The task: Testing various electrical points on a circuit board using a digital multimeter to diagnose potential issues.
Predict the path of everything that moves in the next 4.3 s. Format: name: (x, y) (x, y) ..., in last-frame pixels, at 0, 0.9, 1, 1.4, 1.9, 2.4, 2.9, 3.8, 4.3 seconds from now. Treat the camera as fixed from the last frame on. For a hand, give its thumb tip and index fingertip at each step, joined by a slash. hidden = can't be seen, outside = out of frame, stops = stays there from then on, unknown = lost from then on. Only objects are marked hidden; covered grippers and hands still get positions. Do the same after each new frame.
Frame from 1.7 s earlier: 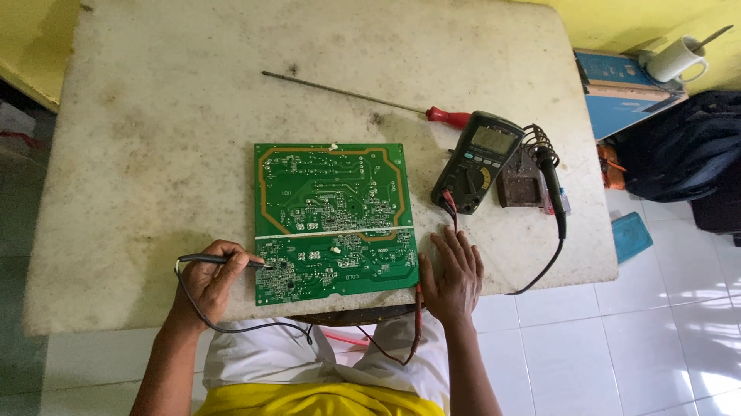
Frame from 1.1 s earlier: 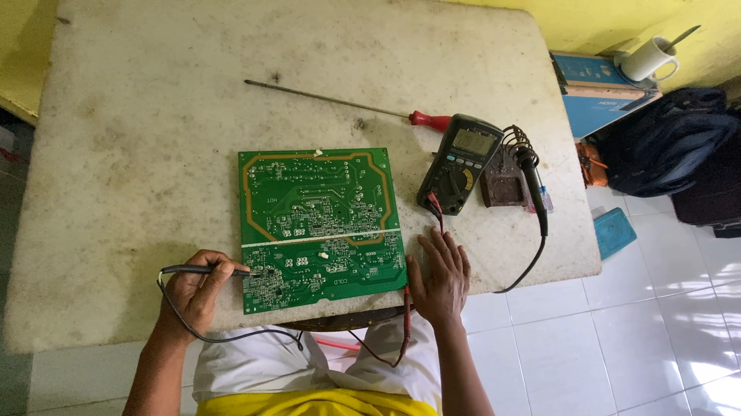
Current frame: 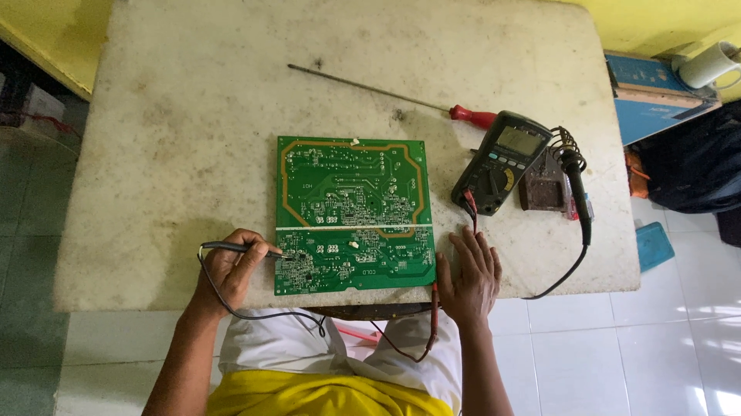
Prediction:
black multimeter probe: (240, 248) (239, 252) (236, 255) (245, 268) (289, 295) (292, 294) (300, 295) (319, 234) (324, 233)
left hand: (262, 245)/(267, 252) (262, 250)/(268, 255) (259, 250)/(266, 255) (264, 264)/(269, 256) (313, 286)/(313, 277) (313, 283)/(313, 272) (323, 285)/(323, 278) (345, 228)/(340, 222) (348, 230)/(344, 227)

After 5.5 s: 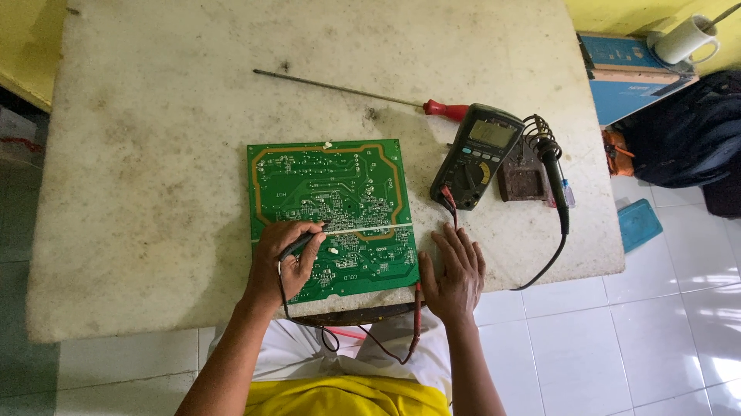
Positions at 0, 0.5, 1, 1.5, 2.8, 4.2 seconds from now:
black multimeter probe: (300, 242) (301, 241) (298, 241) (297, 241) (295, 240) (286, 209)
left hand: (321, 235)/(319, 235) (322, 235)/(320, 232) (324, 234)/(319, 229) (323, 234)/(318, 229) (317, 233)/(313, 229) (308, 210)/(309, 217)

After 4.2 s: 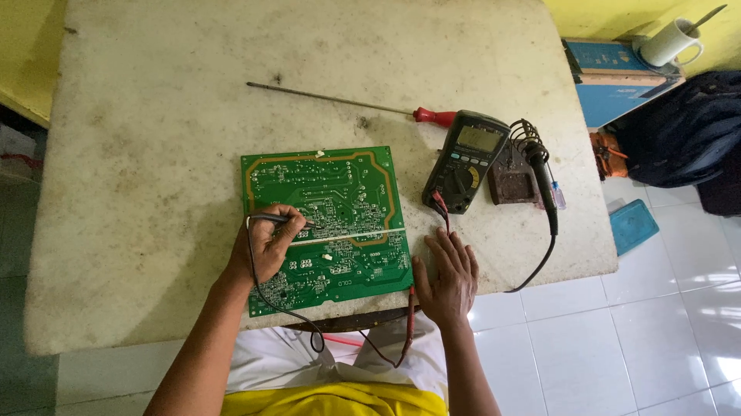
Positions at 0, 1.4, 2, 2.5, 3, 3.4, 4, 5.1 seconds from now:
black multimeter probe: (279, 218) (282, 218) (281, 218) (281, 218) (279, 217) (278, 219) (290, 295) (220, 319)
left hand: (300, 219)/(302, 225) (304, 213)/(304, 225) (302, 213)/(303, 224) (302, 213)/(303, 223) (301, 214)/(301, 222) (299, 216)/(300, 220) (309, 291)/(306, 279) (234, 316)/(233, 301)

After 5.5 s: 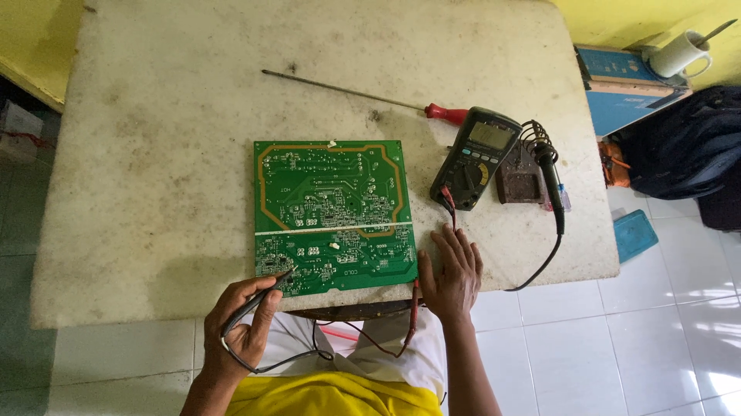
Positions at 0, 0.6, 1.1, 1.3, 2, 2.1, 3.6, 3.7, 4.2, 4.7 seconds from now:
black multimeter probe: (257, 299) (239, 291) (188, 310) (286, 293) (353, 269) (355, 270) (290, 266) (275, 268) (354, 259) (355, 260)
left hand: (273, 296)/(271, 284) (253, 292)/(248, 275) (214, 310)/(203, 293) (307, 289)/(308, 276) (370, 267)/(371, 256) (370, 267)/(372, 255) (308, 263)/(309, 252) (291, 262)/(291, 254) (371, 260)/(372, 252) (373, 260)/(373, 253)

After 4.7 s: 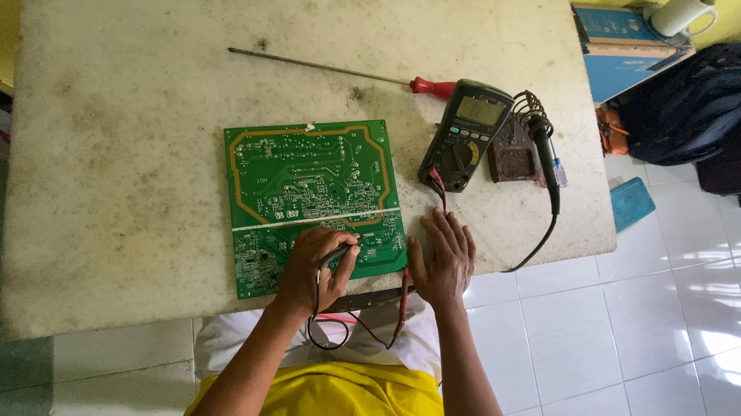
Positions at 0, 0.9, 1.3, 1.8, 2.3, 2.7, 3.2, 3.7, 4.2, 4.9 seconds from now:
black multimeter probe: (338, 252) (335, 232) (336, 233) (337, 232) (339, 234) (341, 236) (344, 235) stops
left hand: (357, 250)/(357, 243) (351, 227)/(352, 222) (354, 227)/(355, 222) (355, 227)/(355, 221) (358, 227)/(358, 221) (363, 230)/(363, 222) (363, 228)/(363, 221) (370, 226)/(369, 217) (368, 227)/(368, 218) (365, 228)/(367, 222)

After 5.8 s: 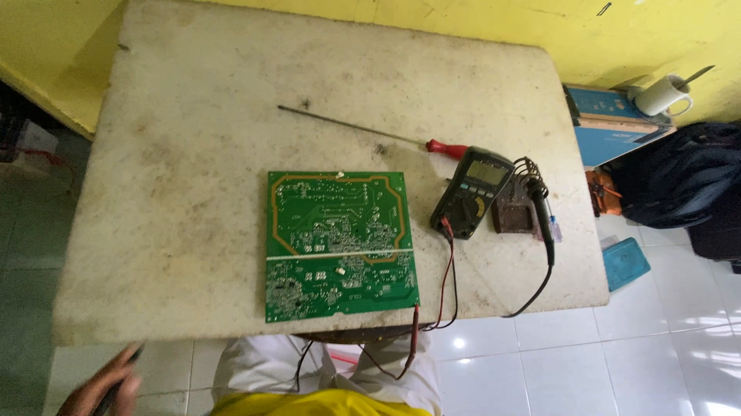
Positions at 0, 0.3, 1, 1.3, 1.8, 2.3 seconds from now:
black multimeter probe: (116, 387) (119, 370) (220, 295) (229, 295) stops
left hand: (146, 372)/(150, 356) (141, 360)/(144, 347) (237, 282)/(243, 276) (243, 282)/(245, 275) stops

